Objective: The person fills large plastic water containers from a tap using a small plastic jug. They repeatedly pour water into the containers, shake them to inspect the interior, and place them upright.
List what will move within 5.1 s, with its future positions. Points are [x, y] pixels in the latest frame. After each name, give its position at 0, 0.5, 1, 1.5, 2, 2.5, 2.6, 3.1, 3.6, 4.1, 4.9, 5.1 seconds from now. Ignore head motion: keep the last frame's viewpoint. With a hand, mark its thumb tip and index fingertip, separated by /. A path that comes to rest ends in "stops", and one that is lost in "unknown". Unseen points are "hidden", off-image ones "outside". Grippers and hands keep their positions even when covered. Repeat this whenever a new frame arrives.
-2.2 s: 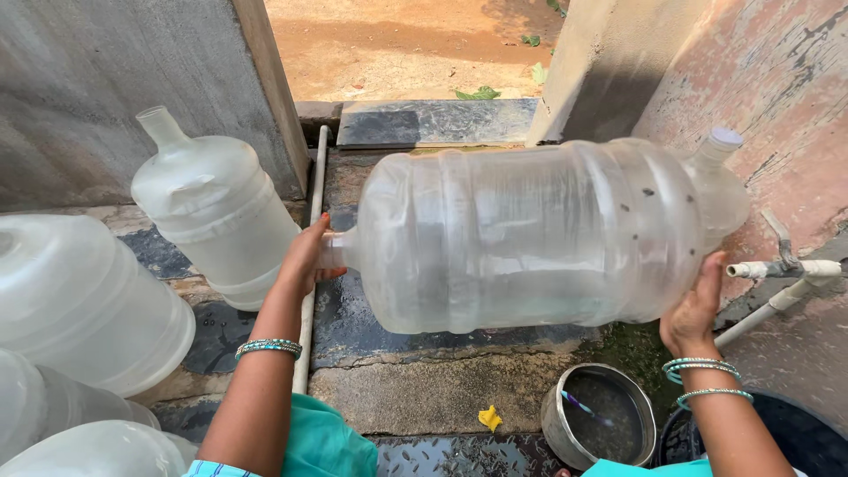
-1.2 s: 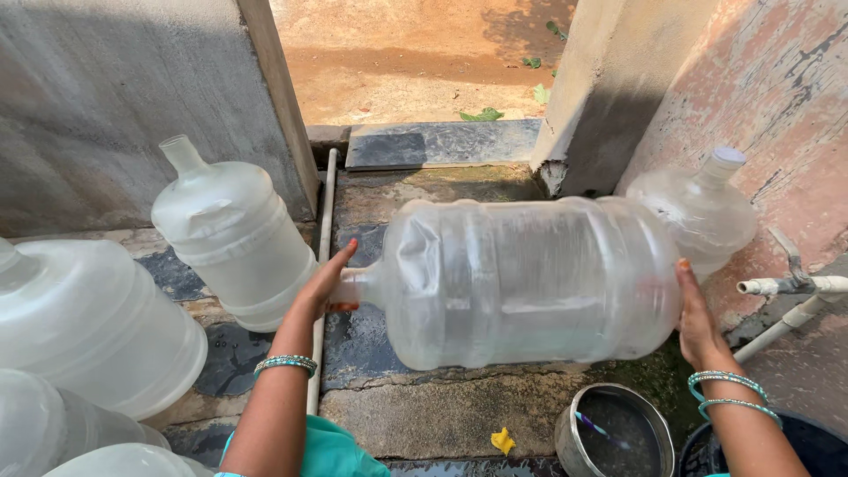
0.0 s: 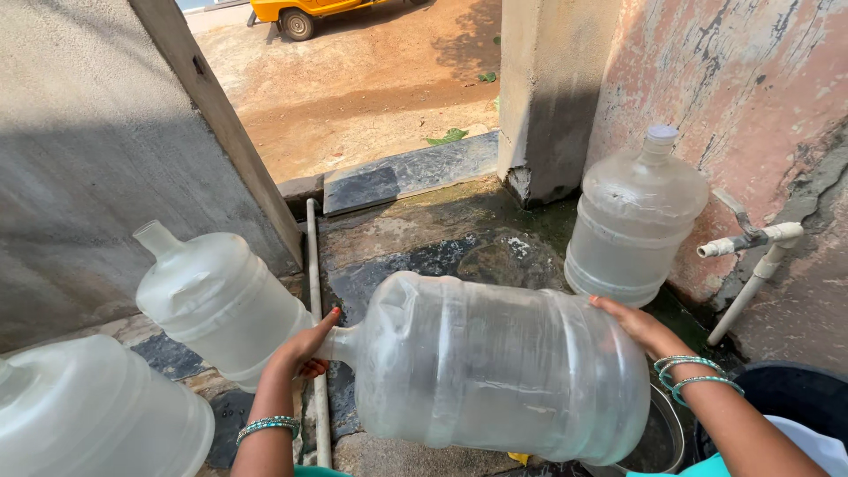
large clear plastic water container: [493, 367] [517, 228] [492, 358] [530, 224] [499, 340] [538, 216] [515, 236] [490, 318] [501, 243] [495, 316] [500, 314] [497, 337]
left hand: [340, 307]/[329, 358] [296, 264]/[296, 264] [345, 310]/[338, 345] [292, 270]/[299, 272] [352, 304]/[349, 332] [308, 265]/[312, 269] [315, 270]/[327, 282] [341, 298]/[333, 312] [314, 278]/[318, 283] [340, 299]/[338, 314] [330, 284]/[344, 327] [355, 298]/[351, 326]
right hand: [596, 294]/[592, 308] [701, 239]/[678, 213] [607, 283]/[606, 288] [713, 228]/[685, 203] [611, 280]/[613, 300] [719, 226]/[689, 198] [713, 234]/[682, 212] [611, 270]/[608, 280] [702, 239]/[683, 218] [611, 272]/[605, 275] [639, 261]/[630, 260] [606, 280]/[604, 285]

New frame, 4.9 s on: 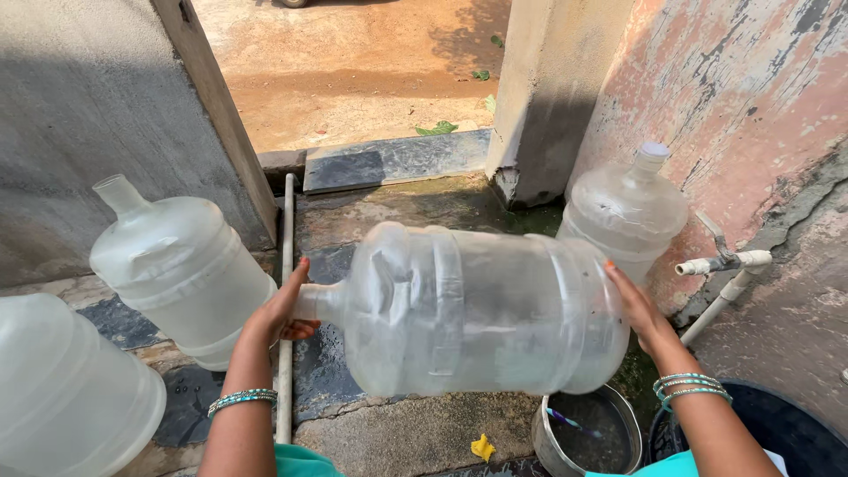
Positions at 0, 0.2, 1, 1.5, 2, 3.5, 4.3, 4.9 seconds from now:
large clear plastic water container: [477, 311] [471, 333] [470, 315] [484, 190] [474, 297] [488, 226] [478, 360] [518, 225]
left hand: [306, 264]/[317, 309] [331, 281]/[323, 310] [316, 277]/[317, 313] [209, 247]/[231, 234] [298, 267]/[315, 296] [287, 253]/[286, 238] [331, 289]/[321, 335] [284, 252]/[293, 252]
right hand: [615, 273]/[606, 271] [582, 287]/[578, 292] [610, 260]/[582, 268] [733, 249]/[665, 210] [629, 264]/[593, 279] [664, 284]/[670, 230] [593, 301]/[589, 314] [700, 261]/[682, 225]

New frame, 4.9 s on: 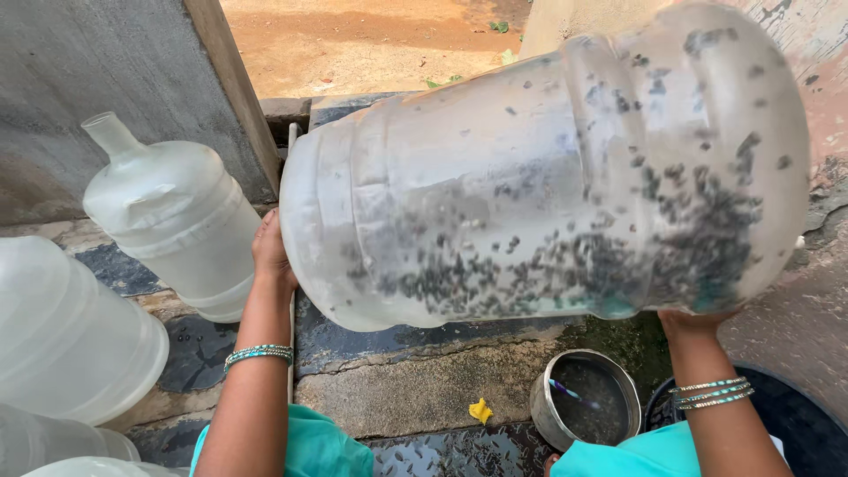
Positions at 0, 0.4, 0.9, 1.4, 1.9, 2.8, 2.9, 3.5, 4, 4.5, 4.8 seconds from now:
large clear plastic water container: [537, 192] [455, 307] [500, 152] [468, 294] [494, 164] [477, 280] [489, 211] [465, 220] [416, 318] [460, 309] [482, 316]
left hand: [287, 206]/[297, 207] [291, 233]/[296, 269] [235, 200]/[242, 197] [306, 243]/[311, 276] [252, 212]/[282, 203] [311, 238]/[309, 265] [282, 222]/[285, 213] [215, 212]/[235, 183] [465, 249]/[441, 217] [520, 284]/[495, 230] [522, 282]/[498, 229]
right hand: [731, 243]/[713, 202] [585, 272]/[580, 286] [722, 239]/[693, 194] [617, 251]/[591, 268] [730, 255]/[699, 194] [616, 258]/[607, 278] [671, 250]/[653, 226] [654, 253]/[596, 253] [505, 289]/[497, 274] [471, 296]/[485, 239] [484, 279]/[503, 240]

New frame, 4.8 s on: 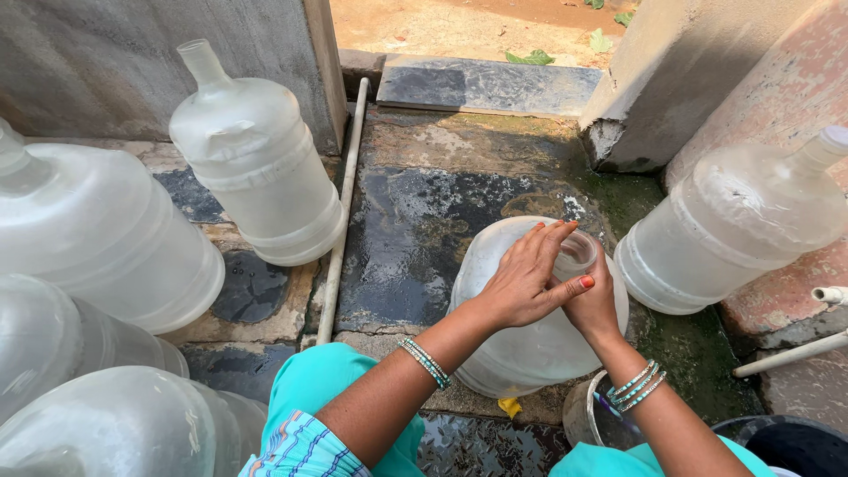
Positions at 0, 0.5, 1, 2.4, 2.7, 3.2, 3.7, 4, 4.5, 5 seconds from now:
large clear plastic water container: [533, 311] [535, 311] [509, 306] [579, 161] [620, 191] [550, 273] [616, 180] [518, 302] [527, 282] [511, 297]
left hand: [586, 286]/[569, 223] [576, 306]/[565, 225] [478, 247]/[441, 207] [300, 172]/[343, 103] [419, 201]/[417, 124] [441, 203]/[402, 204] [434, 202]/[392, 107] [429, 211]/[385, 220] [430, 210]/[385, 209] [421, 214]/[378, 221]
right hand: [541, 273]/[570, 236] [543, 271]/[571, 238] [487, 242]/[516, 224] outside/[802, 223] outside/[832, 229] [756, 266]/[726, 289] outside/[837, 238] [694, 288]/[676, 319] [691, 280]/[677, 307] [695, 282]/[665, 321]

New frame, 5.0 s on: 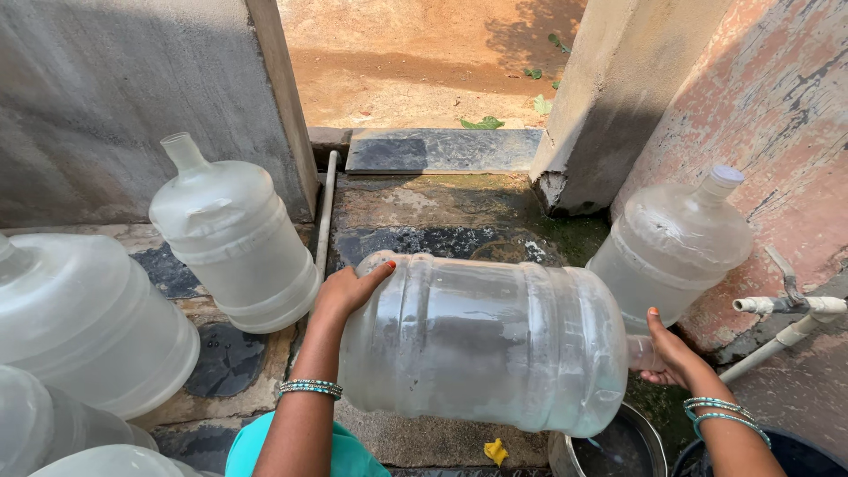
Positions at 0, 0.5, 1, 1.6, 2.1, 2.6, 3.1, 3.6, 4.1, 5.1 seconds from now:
large clear plastic water container: [486, 342] [474, 348] [532, 230] [493, 348] [491, 330] [488, 336] [487, 339] [487, 334] [484, 318] [497, 333]
left hand: [393, 269]/[353, 280] [378, 273]/[338, 284] [313, 243]/[306, 185] [390, 267]/[353, 284] [389, 260]/[345, 264] [385, 266]/[346, 275] [384, 267]/[347, 276] [382, 261]/[323, 230] [376, 252]/[308, 214] [393, 272]/[355, 258]
right hand: [651, 309]/[634, 350] [631, 311]/[614, 363] [751, 282]/[736, 279] [636, 317]/[632, 355] [634, 308]/[630, 349] [632, 309]/[633, 345] [630, 308]/[625, 351] [629, 310]/[627, 343] [634, 308]/[627, 345] [648, 310]/[643, 350]

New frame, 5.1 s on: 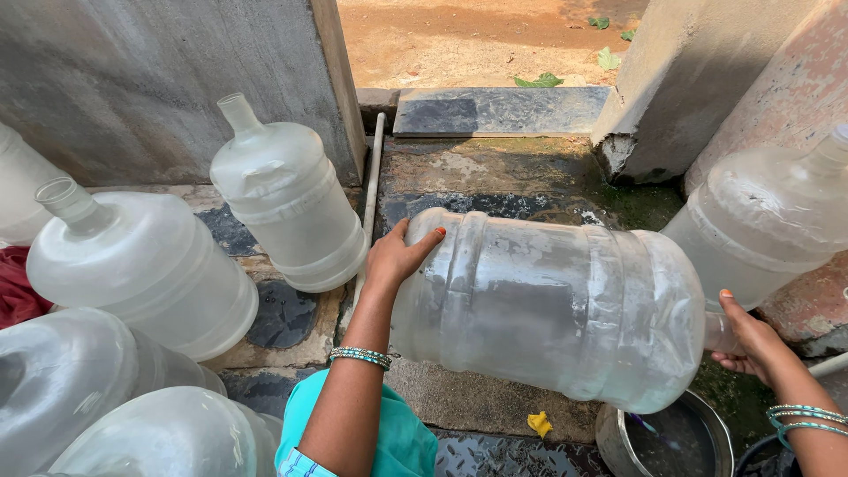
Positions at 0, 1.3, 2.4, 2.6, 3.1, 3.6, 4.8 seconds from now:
large clear plastic water container: [546, 306] [548, 302] [558, 305] [555, 307] [544, 289] [550, 293] [551, 310]
left hand: [441, 238]/[402, 223] [440, 228]/[403, 214] [451, 249]/[412, 235] [455, 253]/[407, 238] [441, 229]/[406, 231] stops
right hand: [721, 291]/[709, 333] [722, 292]/[705, 331] [739, 282]/[728, 310] [743, 281]/[731, 305] [747, 276]/[727, 291] [730, 279]/[716, 299] [717, 296]/[705, 331]

